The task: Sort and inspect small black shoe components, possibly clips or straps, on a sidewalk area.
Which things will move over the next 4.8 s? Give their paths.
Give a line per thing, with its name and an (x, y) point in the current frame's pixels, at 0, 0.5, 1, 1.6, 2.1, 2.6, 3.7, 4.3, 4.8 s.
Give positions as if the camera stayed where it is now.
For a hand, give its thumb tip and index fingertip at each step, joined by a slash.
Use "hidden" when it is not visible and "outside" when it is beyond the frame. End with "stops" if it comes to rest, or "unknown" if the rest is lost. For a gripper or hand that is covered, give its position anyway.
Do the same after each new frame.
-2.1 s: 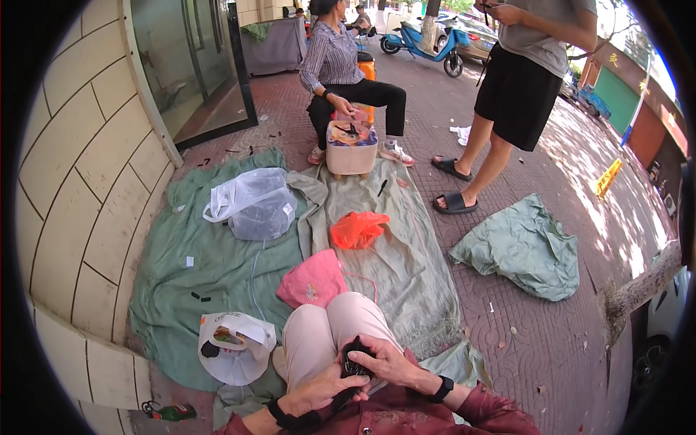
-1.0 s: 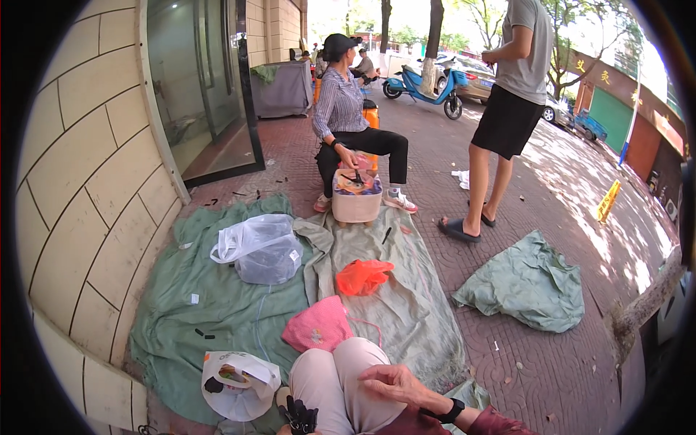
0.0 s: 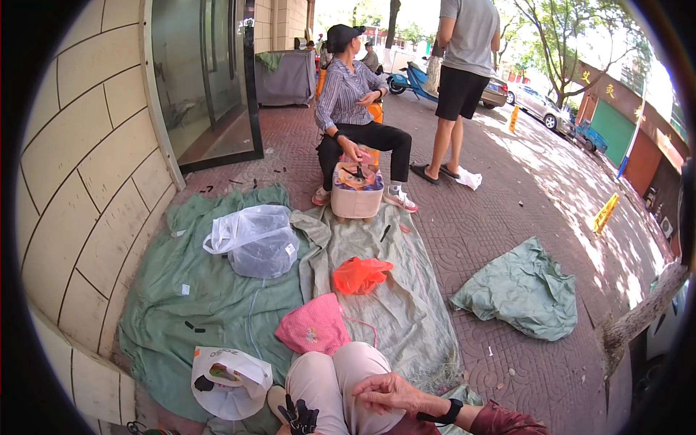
bunch of black buckle straps: (300, 418) (300, 417) (301, 418) (300, 417) (295, 414) (288, 410) (290, 413) (296, 414) (339, 387)
left hand: (321, 434)/outside (320, 433)/outside (320, 434)/outside (317, 432)/outside (311, 432)/outside (306, 430)/outside (307, 431)/outside (314, 431)/outside (351, 402)/(349, 415)

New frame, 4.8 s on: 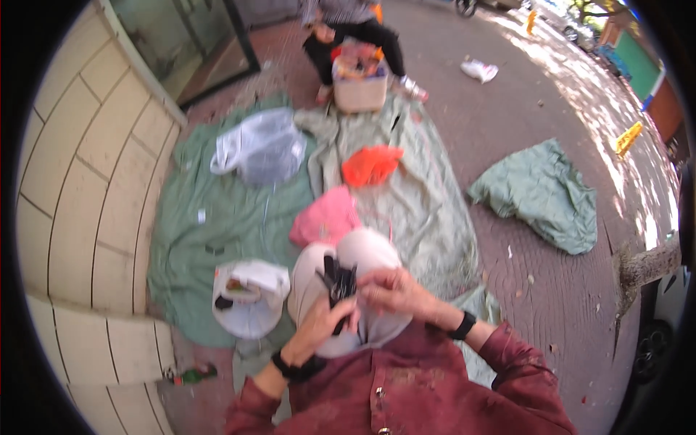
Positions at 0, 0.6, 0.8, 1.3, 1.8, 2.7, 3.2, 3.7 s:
bunch of black buckle straps: (339, 285) (344, 290) (344, 286) (347, 286) (342, 288) (349, 293) stops
left hand: (352, 301)/(352, 317) (357, 300)/(364, 309) (357, 300)/(365, 301) (363, 302)/(368, 303) (347, 293)/(362, 290) (350, 301)/(372, 303) stops
right hand: (365, 292)/(356, 289) (366, 287)/(368, 293) (368, 283)/(372, 290) (360, 281)/(366, 290) (369, 280)/(370, 283) (368, 286)/(361, 282) (363, 290)/(359, 286) (358, 290)/(353, 281)

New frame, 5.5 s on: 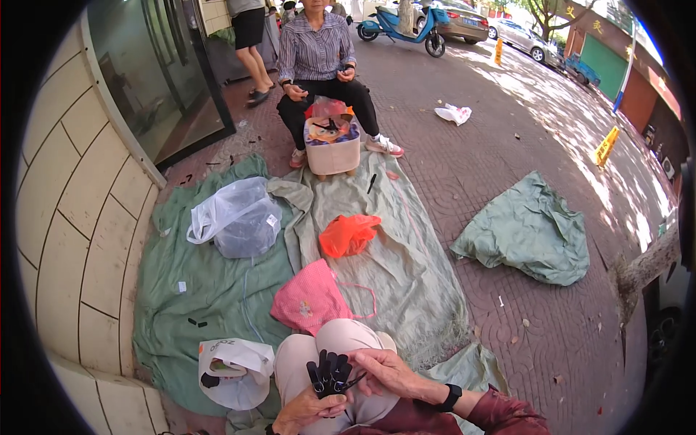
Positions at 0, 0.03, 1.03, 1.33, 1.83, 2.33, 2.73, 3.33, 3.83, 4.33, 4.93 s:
bunch of black buckle straps: (331, 377) (331, 377) (337, 374) (338, 373) (340, 373) (339, 373) (340, 371) (339, 373) (340, 372) (338, 371) (323, 419)
left hand: (343, 398)/(350, 397) (343, 398)/(350, 398) (350, 394)/(358, 393) (351, 394)/(360, 393) (353, 394)/(361, 393) (353, 393)/(362, 393) (349, 386)/(361, 388) (351, 385)/(363, 384) (347, 386)/(357, 383) (347, 382)/(357, 378) outside
right hand: (359, 357)/(343, 357) (359, 357)/(343, 358) (360, 353)/(351, 367) (361, 355)/(353, 368) (360, 356)/(352, 366) (359, 355)/(354, 367) (361, 354)/(356, 368) (349, 367)/(347, 370) (354, 360)/(345, 364) (348, 376)/(342, 362) (351, 407)/(339, 394)

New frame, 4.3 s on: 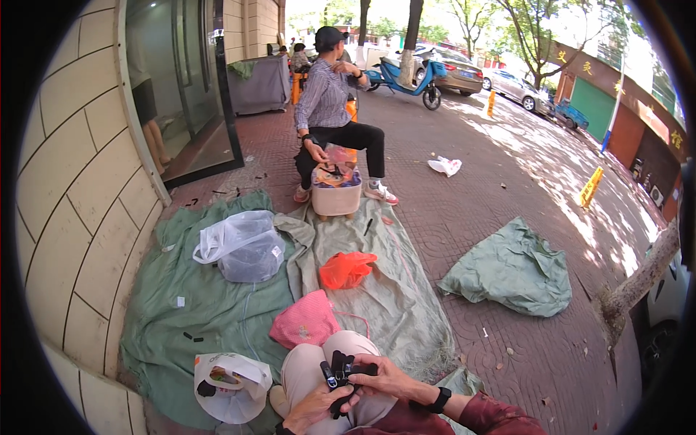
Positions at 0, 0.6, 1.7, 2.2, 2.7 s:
bunch of black buckle straps: (341, 376) (329, 417) (319, 424) stops
left hand: (349, 387)/(357, 384) (334, 433)/outside outside outside outside
right hand: (351, 379)/(344, 369) (354, 406)/(342, 397) (357, 402)/(345, 404) (357, 401)/(345, 404) unknown

